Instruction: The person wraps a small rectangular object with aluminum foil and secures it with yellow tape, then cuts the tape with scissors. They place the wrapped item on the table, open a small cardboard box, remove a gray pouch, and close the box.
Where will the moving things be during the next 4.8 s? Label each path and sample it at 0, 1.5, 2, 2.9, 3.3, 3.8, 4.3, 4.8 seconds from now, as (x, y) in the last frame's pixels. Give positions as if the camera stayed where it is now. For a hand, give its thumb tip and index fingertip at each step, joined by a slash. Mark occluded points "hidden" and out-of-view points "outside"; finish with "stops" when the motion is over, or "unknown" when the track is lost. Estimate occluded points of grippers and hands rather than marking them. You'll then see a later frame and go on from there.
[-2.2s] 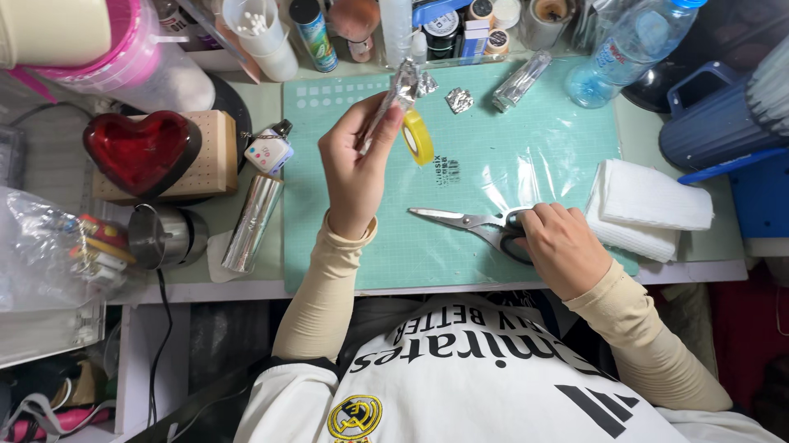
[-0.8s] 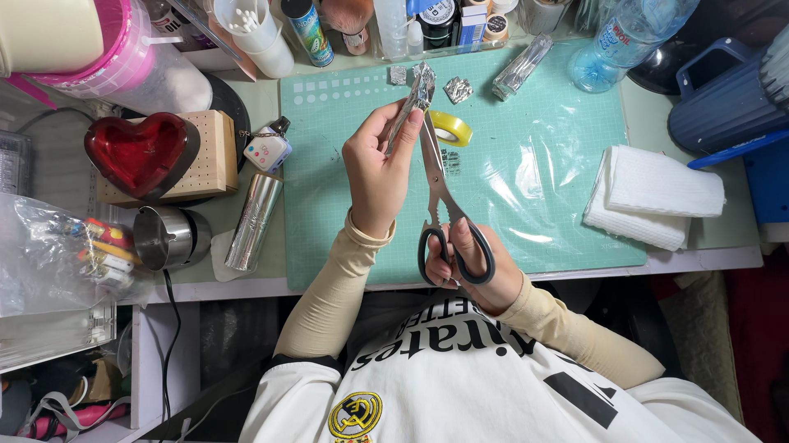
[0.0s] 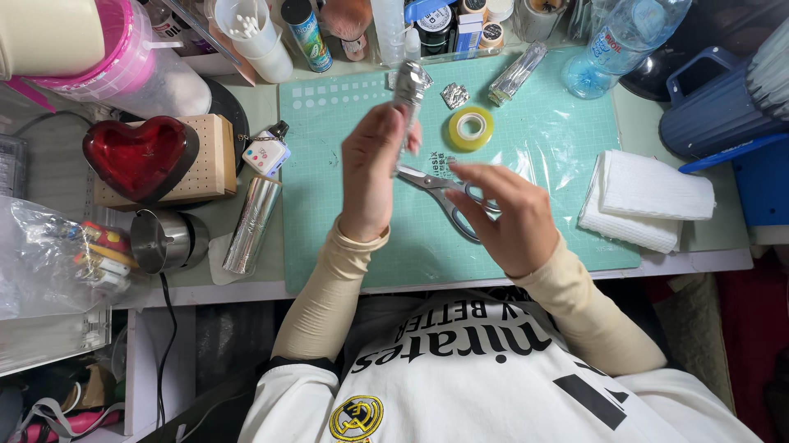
foil-wrapped rectangular block: (406, 108) (379, 118) (385, 106) (399, 123) (399, 123) (398, 123) (375, 115) (460, 168)
gray-handled scissors: (439, 187) (436, 197) (506, 118) (461, 147) (461, 150) (461, 151) (467, 129) (427, 196)
left hand: (395, 118)/(415, 115) (379, 112)/(386, 102) (385, 113)/(397, 105) (405, 126)/(416, 122) (405, 126)/(417, 126) (405, 127)/(417, 127) (380, 115)/(396, 108) (470, 181)/(466, 157)
right hand: (454, 201)/(456, 168) (495, 218)/(488, 200) (504, 186)/(530, 144) (484, 208)/(508, 168) (488, 217)/(504, 175) (488, 213)/(502, 177) (490, 182)/(507, 164) (491, 182)/(484, 124)

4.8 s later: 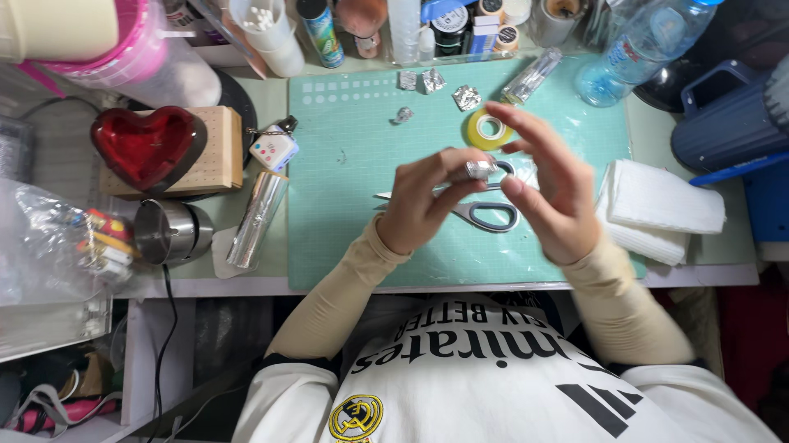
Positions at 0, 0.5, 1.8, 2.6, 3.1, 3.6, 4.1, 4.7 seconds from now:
foil-wrapped rectangular block: (469, 171) (479, 222) (467, 212) (463, 201) (483, 206) (475, 200) (474, 181) (476, 174)
left hand: (478, 185)/(476, 161) (483, 221)/(482, 206) (480, 218)/(479, 202) (475, 213)/(479, 202) (477, 215)/(492, 211) (470, 206)/(490, 195) (469, 188)/(484, 181) (468, 180)/(489, 178)
right hand: (500, 187)/(495, 128) (485, 231)/(469, 203) (484, 221)/(481, 203) (484, 211)/(484, 193) (509, 214)/(492, 173) (475, 197)/(476, 193) (466, 192)/(476, 152) (474, 187)/(483, 153)

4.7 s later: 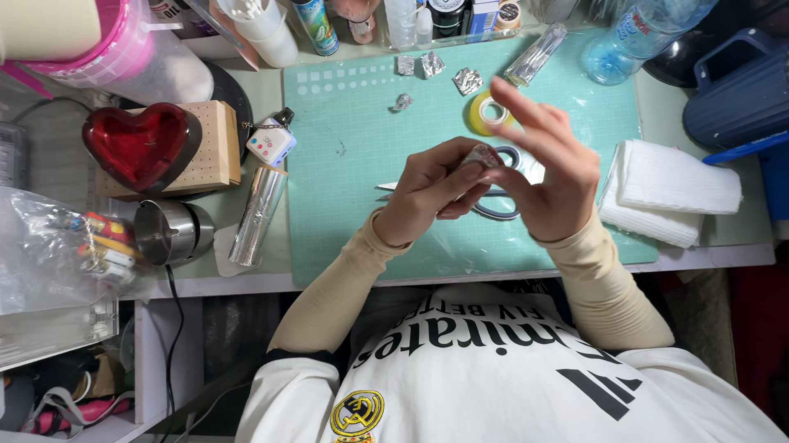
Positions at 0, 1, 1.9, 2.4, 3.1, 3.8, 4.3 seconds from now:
foil-wrapped rectangular block: (480, 160) (477, 139) (393, 105) (439, 115) (426, 113) (449, 128) (445, 122)
yellow tape roll: (491, 112) (491, 112) (480, 109) (484, 143) (476, 137) (484, 166) (479, 155)
left hand: (472, 167)/(494, 164) (469, 161)/(490, 136) (397, 136)/(345, 50) (477, 151)/(472, 138) (468, 147)/(455, 143) (474, 168)/(478, 154) (466, 157)/(473, 145)
right hand: (478, 174)/(487, 139) (490, 148)/(489, 108) (492, 133)/(493, 85) (520, 158)/(511, 112) (522, 131)/(513, 114) (513, 174)/(522, 154) (506, 161)/(519, 136)

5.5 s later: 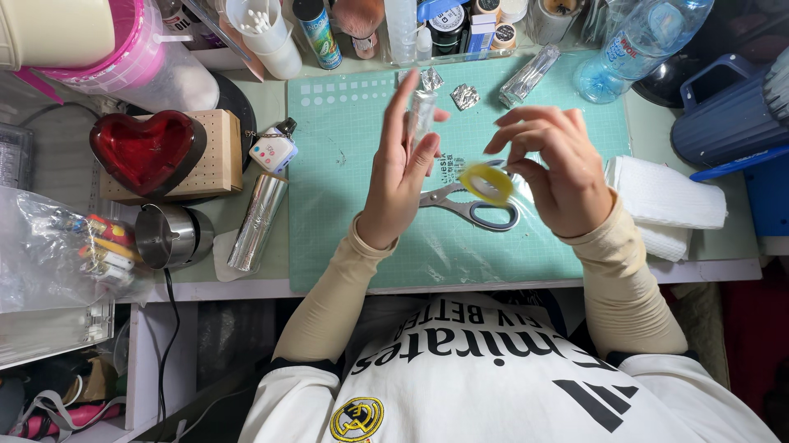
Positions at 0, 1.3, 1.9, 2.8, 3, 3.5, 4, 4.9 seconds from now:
foil-wrapped rectangular block: (422, 121) (478, 180) (467, 162) (443, 136) (438, 137) (422, 129) (431, 135) (432, 135)
gray-handled scissors: (440, 197) (440, 197) (440, 197) (440, 197) (440, 197) (452, 204) (553, 121) (546, 144)
yellow tape roll: (487, 183) (499, 208) (487, 191) (459, 181) (459, 175) (441, 171) (441, 180) (442, 184)
left hand: (431, 138)/(413, 87) (482, 190)/(484, 161) (467, 173)/(475, 142) (431, 149)/(448, 118) (448, 161)/(443, 106) (431, 159)/(426, 94) (433, 164)/(442, 104) (437, 165)/(446, 106)
right hand: (503, 160)/(512, 155) (498, 158)/(502, 155) (533, 146)/(536, 135) (461, 186)/(465, 144) (485, 179)/(486, 128) (495, 210)/(489, 192) (578, 155)/(624, 117) (605, 136)/(626, 123)

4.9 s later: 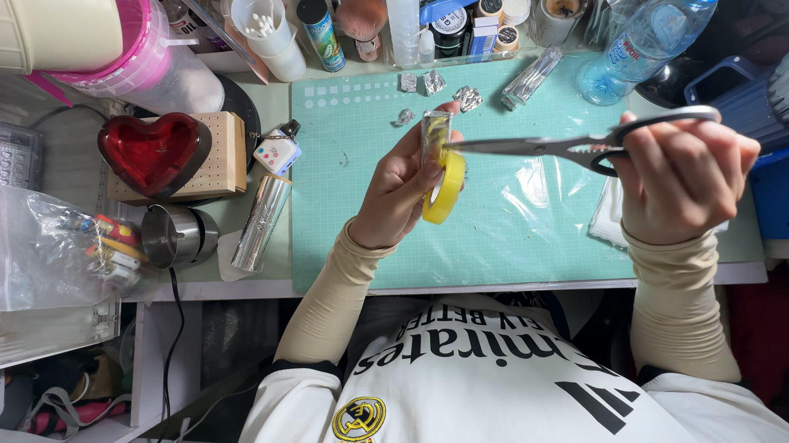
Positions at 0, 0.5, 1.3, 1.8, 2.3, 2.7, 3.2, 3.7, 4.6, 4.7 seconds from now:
foil-wrapped rectangular block: (434, 137) (460, 162) (478, 183) (471, 181) (473, 186) (466, 191) (601, 89) (459, 148) (494, 185) (496, 180)
gray-handled scissors: (549, 146) (520, 155) stops
yellow tape roll: (444, 186) (479, 212) (483, 244) (480, 242) (479, 243) (476, 248) (477, 229) (470, 217) stops
left hand: (439, 167)/(449, 108) (474, 198)/(470, 130) (489, 226)/(487, 130) (480, 218)/(472, 123) (483, 225)/(466, 119) (484, 228)/(466, 123) (485, 216)/(485, 133) (459, 165)/(473, 122) (473, 188)/(493, 184) (468, 177)/(484, 170)
right hand: (608, 138)/(629, 125) (549, 179)/(555, 155) (486, 182)/(504, 158) (477, 191)/(472, 166) (481, 195)/(488, 164) (475, 187)/(476, 168) (645, 63)/(648, 40) (478, 208)/(478, 195) (492, 201)/(487, 170) (494, 198)/(493, 162)

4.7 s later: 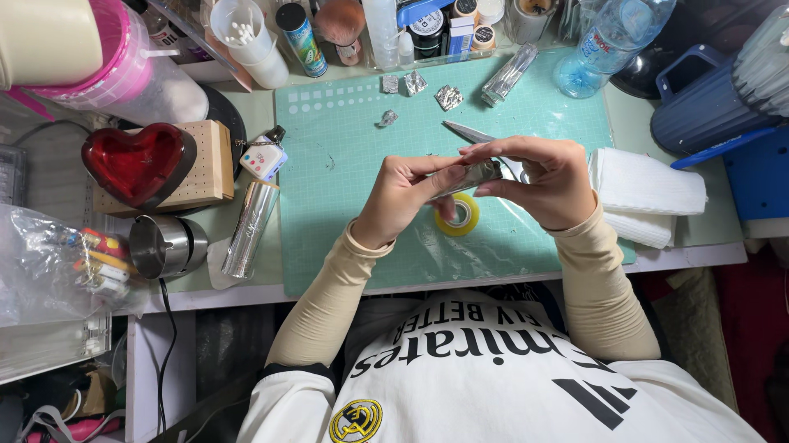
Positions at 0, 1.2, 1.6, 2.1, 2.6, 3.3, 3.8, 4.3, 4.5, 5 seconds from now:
foil-wrapped rectangular block: (481, 175) (505, 113) stops
aluminum foil roll: (249, 230) (249, 230) (249, 230) (249, 230) (249, 230) (249, 230) (249, 230) (249, 230) (339, 233) (687, 244)
larger square foil scrap: (448, 97) (448, 97) (418, 83) (407, 78) (411, 81) hidden hidden (260, 111) stops
left hand: (454, 174)/(470, 166) (457, 89)/(446, 76) (421, 68)/(417, 53) (379, 82)/(390, 52) (389, 90)/(398, 60) (392, 107)/(401, 86) (338, 125)/(345, 97) (260, 111)/(249, 106) (269, 202)/(258, 202) (560, 272)/(600, 212)
right hand: (481, 193)/(478, 157) (529, 176)/(530, 159) (525, 180)/(523, 163) (524, 180)/(522, 161) (522, 180)/(522, 160) (522, 184)/(519, 162) (523, 182)/(521, 161) (523, 183)/(520, 161) (522, 178)/(517, 158) (577, 246)/(628, 206)

